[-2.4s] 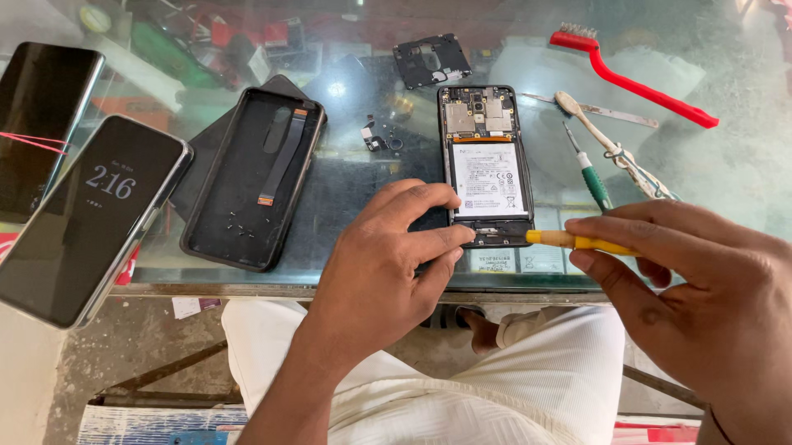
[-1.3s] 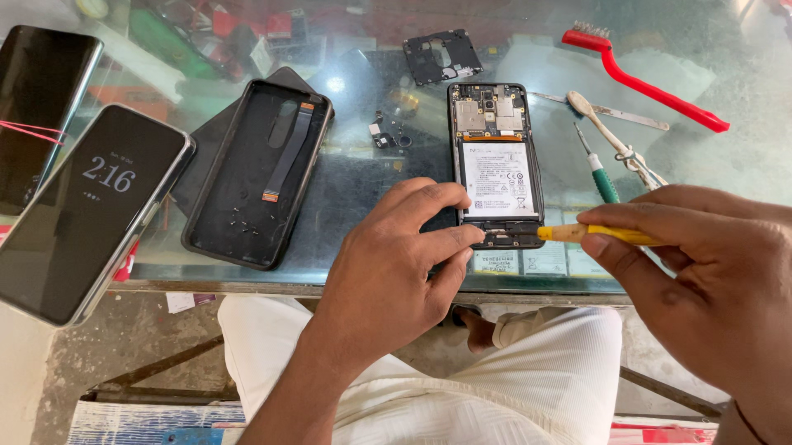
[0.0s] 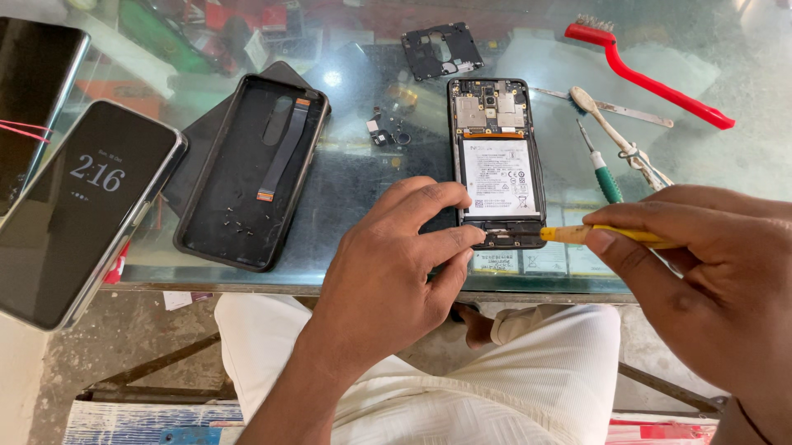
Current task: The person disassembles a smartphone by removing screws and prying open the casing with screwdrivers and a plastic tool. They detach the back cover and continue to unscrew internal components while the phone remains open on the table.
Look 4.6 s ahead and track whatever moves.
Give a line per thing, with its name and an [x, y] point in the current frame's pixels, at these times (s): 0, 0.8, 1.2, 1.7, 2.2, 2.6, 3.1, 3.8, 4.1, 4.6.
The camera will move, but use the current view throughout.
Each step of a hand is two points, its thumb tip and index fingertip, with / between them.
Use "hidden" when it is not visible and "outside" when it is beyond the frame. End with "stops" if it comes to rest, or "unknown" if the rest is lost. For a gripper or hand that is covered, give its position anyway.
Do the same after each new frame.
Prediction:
yellow screwdriver: [584, 235] [541, 199] [549, 203] [561, 209] [601, 192] [595, 198] [571, 206] [587, 199] stops
right hand: [596, 227]/[599, 212] [532, 212]/[595, 211] [570, 239]/[526, 233] [537, 240]/[490, 183] [562, 211]/[574, 206] [555, 220]/[567, 213] [553, 233]/[530, 195] [539, 222]/[563, 209] [549, 232]/[569, 222] [545, 233]/[570, 223]

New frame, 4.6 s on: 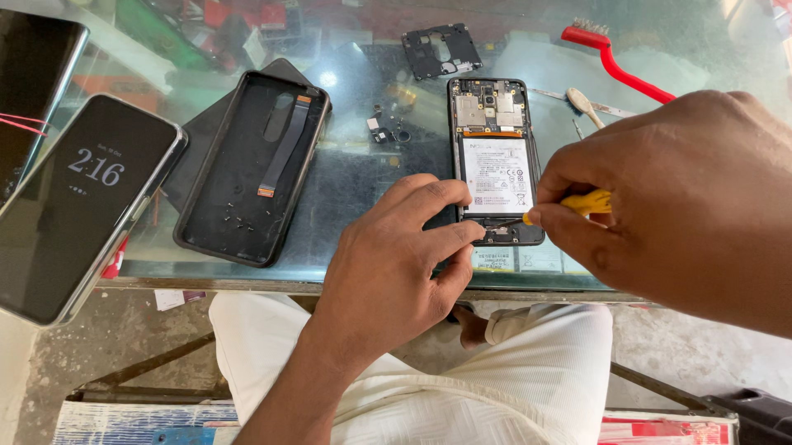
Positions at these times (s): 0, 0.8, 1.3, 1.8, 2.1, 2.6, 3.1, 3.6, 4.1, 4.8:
yellow screwdriver: [579, 204] [632, 165] [557, 162] [574, 179] [574, 179] [574, 179] [574, 179] [574, 179] [571, 176] [603, 194]
green screwdriver: [578, 129] [578, 129] [578, 129] [646, 183] [572, 244] [567, 253] [607, 249] [610, 193] [613, 163] [613, 163]
left hand: [465, 249]/[471, 234] [464, 252]/[473, 233] [448, 256]/[462, 235] [449, 252]/[461, 233] [449, 253]/[463, 235] [448, 259]/[462, 237] [453, 256]/[465, 238] stops
right hand: [540, 233]/[565, 223] [620, 177]/[606, 145] [566, 194]/[571, 181] [669, 218]/[663, 197] [605, 264]/[615, 252] [595, 263]/[603, 256] [621, 261]/[655, 258] [611, 227]/[628, 229] [595, 221]/[619, 215] [668, 176]/[690, 145]

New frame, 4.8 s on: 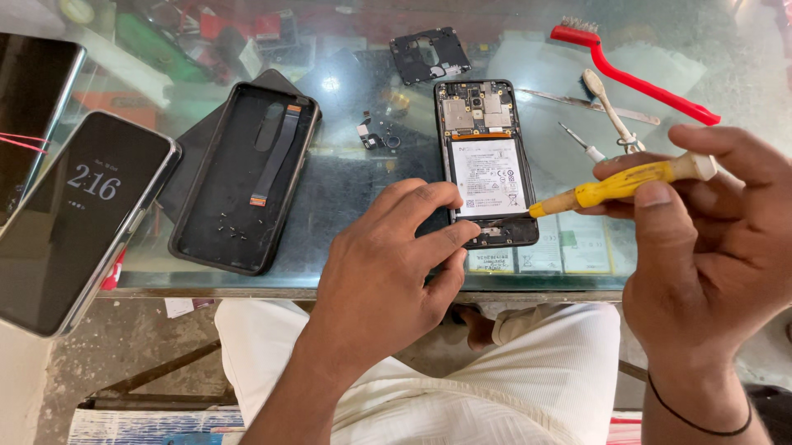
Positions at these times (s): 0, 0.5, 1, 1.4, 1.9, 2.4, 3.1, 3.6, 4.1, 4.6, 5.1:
yellow screwdriver: [596, 193] [589, 192] [560, 203] [549, 201] [554, 206] [562, 210] [556, 295] hidden hidden hidden hidden
opened smartphone with exposed battery: [485, 163] [485, 163] [483, 162] [483, 161] [482, 163] [482, 163] [483, 163] [484, 165] [479, 163] [467, 150] [461, 151]
left hand: [456, 256]/[467, 232] [457, 258]/[470, 231] [456, 256]/[467, 229] [457, 255]/[468, 228] [457, 254]/[468, 230] [456, 255]/[467, 230] [456, 253]/[463, 226] [456, 259]/[468, 228] [457, 237]/[462, 232] [462, 240]/[465, 235] [428, 233]/[438, 228]
right hand: [663, 172]/[685, 140] [645, 172]/[667, 138] [535, 217]/[549, 128] [522, 225]/[517, 160] [532, 229]/[517, 169] [542, 229]/[528, 172] [545, 254]/[552, 198] [532, 361]/[546, 363] [478, 352]/[483, 346] [465, 362]/[472, 357] [464, 358]/[472, 354]

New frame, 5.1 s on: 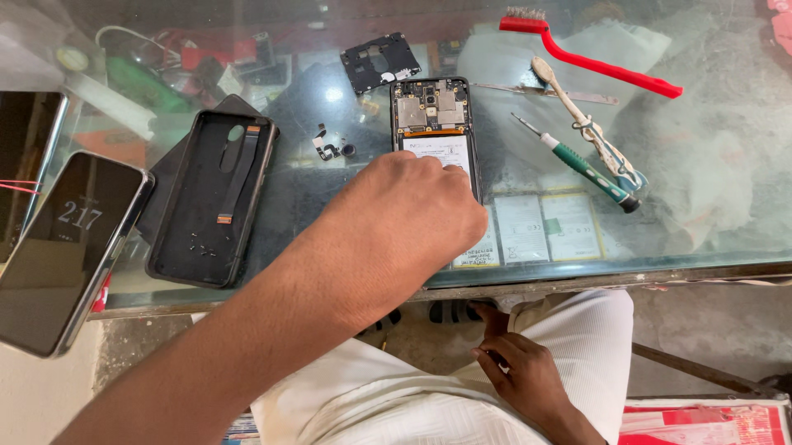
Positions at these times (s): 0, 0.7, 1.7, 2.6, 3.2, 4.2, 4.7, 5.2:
green screwdriver: [578, 163] [578, 163] [639, 155] [531, 173] [502, 165] hidden hidden hidden
opened smartphone with exposed battery: [436, 151] [447, 159] [456, 159] stops
left hand: [412, 235]/[422, 229] [309, 178]/[303, 183] [434, 237]/[430, 211] [445, 253]/[439, 219] [446, 252]/[438, 221] [449, 254]/[441, 234] [448, 254]/[446, 232] [446, 258]/[439, 231]
right hand: [477, 355]/[485, 350] [516, 351]/[526, 349] [703, 203]/[707, 188] [548, 201]/[642, 123] [492, 175]/[532, 150] [571, 251]/[581, 240] [587, 230]/[598, 232] [567, 234]/[566, 226]

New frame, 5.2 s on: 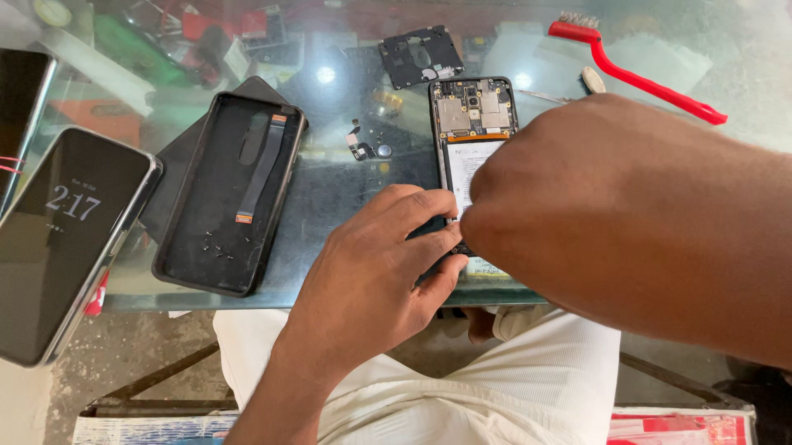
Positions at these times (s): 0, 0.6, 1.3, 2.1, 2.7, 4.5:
green screwdriver: hidden hidden [565, 217] [505, 213] [575, 181] hidden
left hand: [460, 263]/[455, 235] [457, 253]/[454, 229] [456, 243]/[459, 211] [461, 240]/[466, 216] [461, 242]/[459, 216] [458, 242]/[446, 226]
right hand: [583, 246]/[584, 239] [567, 248]/[571, 247] [532, 250]/[524, 217] [528, 199]/[575, 211] [526, 204]/[537, 199] unknown

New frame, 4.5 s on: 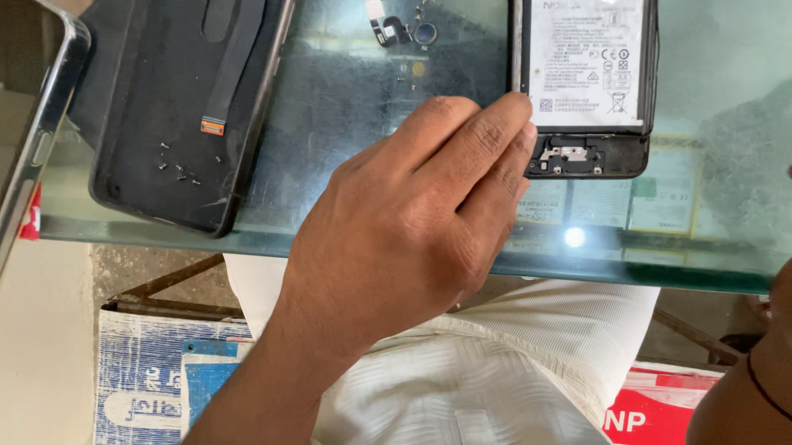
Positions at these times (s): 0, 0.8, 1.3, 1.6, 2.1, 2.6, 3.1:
green screwdriver: hidden [762, 163] [746, 163] [742, 165] [728, 173] [741, 177] [741, 177]
opened smartphone with exposed battery: [584, 49] [569, 32] [562, 37] [557, 41] [549, 44] [551, 42] [556, 42]
left hand: [521, 163]/[507, 138] [497, 183]/[503, 132] [491, 184]/[495, 136] [488, 185]/[493, 140] [480, 182]/[485, 138] [483, 187]/[489, 143] [487, 185]/[493, 140]

